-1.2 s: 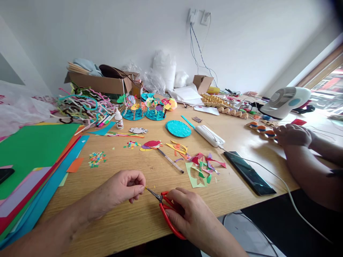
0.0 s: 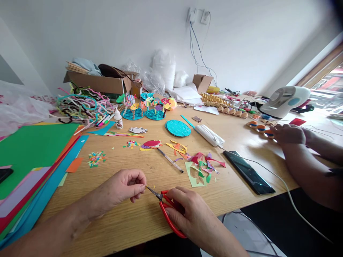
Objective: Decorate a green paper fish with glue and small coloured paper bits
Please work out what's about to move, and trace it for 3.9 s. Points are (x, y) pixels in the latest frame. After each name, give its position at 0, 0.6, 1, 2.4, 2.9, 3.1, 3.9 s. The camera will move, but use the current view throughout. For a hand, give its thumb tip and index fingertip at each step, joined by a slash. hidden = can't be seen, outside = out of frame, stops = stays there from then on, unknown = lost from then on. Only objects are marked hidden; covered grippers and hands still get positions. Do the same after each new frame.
red-handled scissors: (165, 202) (167, 202) (177, 190) (179, 186) stops
small yellow paper piece: (147, 187) (149, 186) (137, 183) (136, 190) (133, 188) (133, 186) (135, 182)
left hand: (147, 188)/(143, 189) (149, 189)/(144, 189) (139, 186)/(134, 187) (126, 196)/(136, 197) (119, 189)/(133, 188) (118, 181)/(130, 182) (131, 180)/(135, 186)
right hand: (166, 207)/(171, 213) (168, 205)/(173, 213) (179, 191)/(183, 195) (135, 195)/(139, 196) (131, 191)/(137, 191) (130, 188)/(136, 189) (138, 187)/(135, 192)

